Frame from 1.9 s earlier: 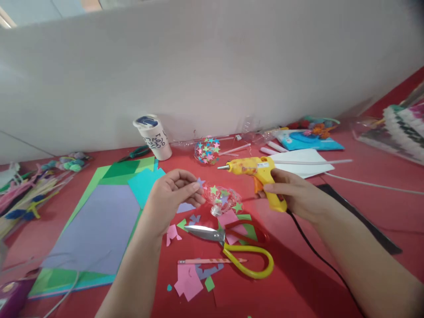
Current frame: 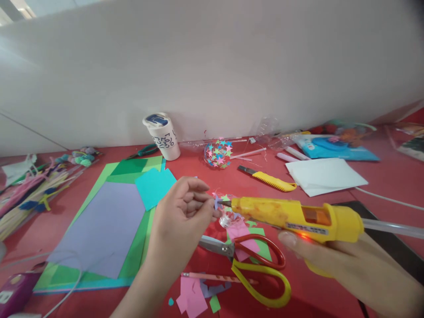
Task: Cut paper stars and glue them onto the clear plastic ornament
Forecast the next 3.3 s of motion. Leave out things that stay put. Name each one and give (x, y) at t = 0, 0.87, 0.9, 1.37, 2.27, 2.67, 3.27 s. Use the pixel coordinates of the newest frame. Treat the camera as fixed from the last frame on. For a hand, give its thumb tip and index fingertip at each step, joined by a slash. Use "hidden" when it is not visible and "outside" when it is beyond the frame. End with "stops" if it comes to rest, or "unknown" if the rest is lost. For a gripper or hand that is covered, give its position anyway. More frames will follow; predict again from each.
yellow hot glue gun: (301, 222) (302, 223) (302, 223) (300, 220) (265, 199) (270, 193) (270, 193)
small purple paper star: (217, 203) (217, 203) (217, 203) (218, 204) (230, 212) (244, 223) (251, 233)
left hand: (214, 199)/(207, 193) (215, 198)/(207, 192) (215, 198)/(208, 192) (211, 198)/(205, 191) (228, 205)/(221, 194) (245, 223)/(238, 207) (250, 224)/(242, 208)
right hand: (277, 239)/(273, 235) (276, 240)/(272, 236) (276, 240)/(273, 236) (275, 228)/(292, 245) (260, 202)/(265, 204) (256, 227)/(250, 234) (267, 231)/(261, 245)

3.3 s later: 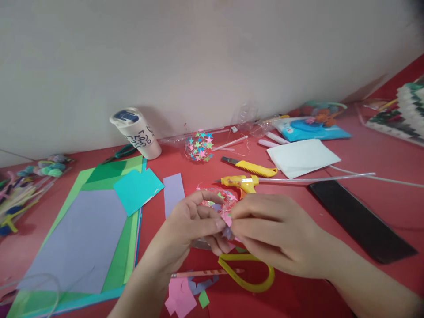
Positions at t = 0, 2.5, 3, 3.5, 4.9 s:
small purple paper star: (227, 229) (233, 251) (238, 245) (239, 246) (244, 224)
right hand: (241, 225)/(237, 240) (249, 250)/(242, 265) (255, 242)/(242, 261) (256, 243)/(246, 266) (254, 225)/(236, 191)

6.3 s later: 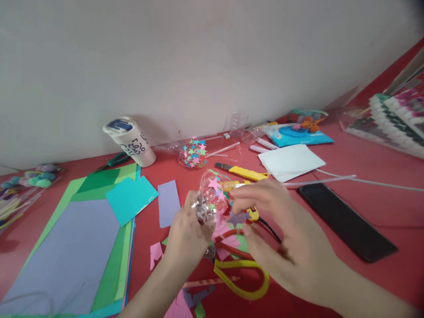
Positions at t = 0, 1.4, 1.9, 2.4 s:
small purple paper star: (239, 218) (213, 209) (208, 198) (214, 211)
clear plastic ornament with paper stars: (214, 199) (201, 192) stops
left hand: (205, 216)/(209, 203) (192, 203)/(191, 185) (193, 204)/(191, 186) (200, 206)/(194, 195)
right hand: (250, 224)/(232, 201) (257, 203)/(250, 198) (228, 218)/(228, 222) (232, 223)/(237, 227)

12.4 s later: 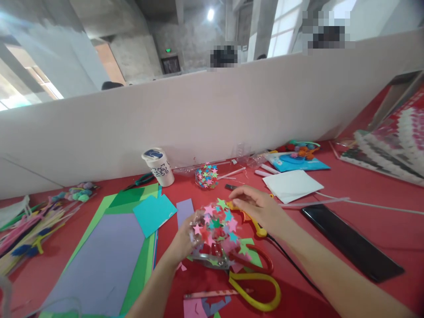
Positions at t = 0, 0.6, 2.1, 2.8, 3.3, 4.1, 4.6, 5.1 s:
clear plastic ornament with paper stars: (215, 230) (225, 265) (228, 270) (226, 257) (214, 215) (211, 208) (209, 208) (211, 218)
right hand: (234, 200)/(231, 201) (226, 229)/(221, 226) (227, 230)/(222, 231) (224, 221)/(227, 224) (227, 212)/(223, 210) (225, 213)/(223, 202) (221, 222)/(218, 200) (214, 245)/(215, 193)

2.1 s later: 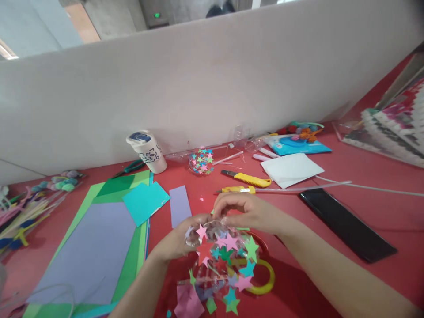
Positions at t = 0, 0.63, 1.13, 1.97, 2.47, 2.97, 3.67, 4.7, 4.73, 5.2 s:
clear plastic ornament with paper stars: (222, 261) (219, 248) (207, 204) (204, 196) (202, 196) (204, 207) (205, 216) (204, 206) (203, 205) (204, 202)
left hand: (209, 241)/(216, 233) (203, 232)/(205, 221) (203, 212)/(193, 215) (204, 206)/(200, 205) (207, 208)/(202, 203) unknown
right hand: (221, 220)/(216, 221) (218, 210)/(222, 213) (222, 200)/(218, 198) (220, 200)/(218, 189) (215, 210)/(212, 187) (207, 235)/(209, 179) (209, 238)/(209, 178) (217, 229)/(212, 178) (217, 225)/(213, 176) (223, 199)/(225, 169)

